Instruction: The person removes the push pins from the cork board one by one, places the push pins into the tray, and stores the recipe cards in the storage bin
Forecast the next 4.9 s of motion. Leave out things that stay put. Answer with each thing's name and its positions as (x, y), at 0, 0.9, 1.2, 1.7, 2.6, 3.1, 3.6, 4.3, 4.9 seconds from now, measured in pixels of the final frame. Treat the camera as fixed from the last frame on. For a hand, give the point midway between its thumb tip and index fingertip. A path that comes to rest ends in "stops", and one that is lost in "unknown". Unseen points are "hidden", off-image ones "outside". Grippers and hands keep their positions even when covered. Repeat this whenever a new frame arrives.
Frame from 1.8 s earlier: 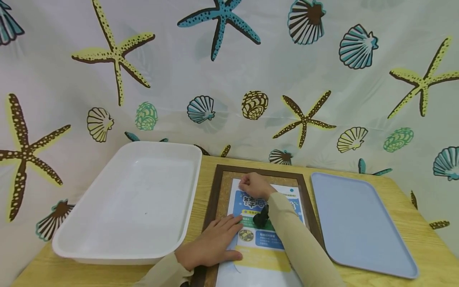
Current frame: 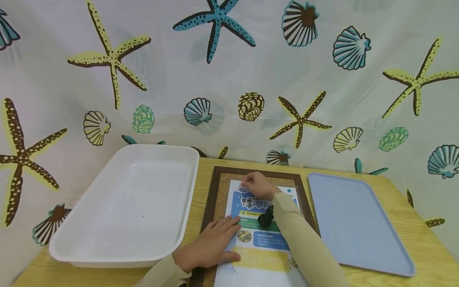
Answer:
white push pin: (242, 185) (253, 184) (258, 184) (266, 183) (277, 182) (286, 183) (295, 183) (310, 190) (322, 186)
right hand: (229, 181) (239, 180) (244, 180) (251, 179) (262, 179) (270, 179) (278, 180) (291, 187) (301, 183)

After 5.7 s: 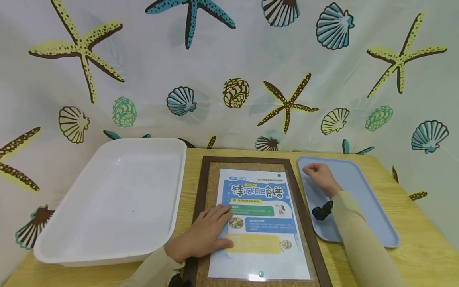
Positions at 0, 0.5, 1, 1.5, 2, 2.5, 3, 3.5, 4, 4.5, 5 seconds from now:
right hand: (284, 167) (279, 164) (272, 167) (268, 170) (266, 171) (263, 171) stops

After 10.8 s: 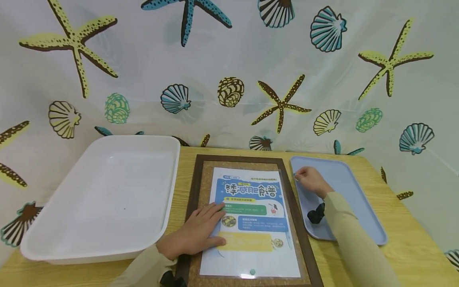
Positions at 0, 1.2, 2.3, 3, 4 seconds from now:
blue push pin: (295, 177) (303, 180) hidden hidden (302, 183)
right hand: (277, 173) (285, 176) (280, 180) (278, 181) (261, 194)

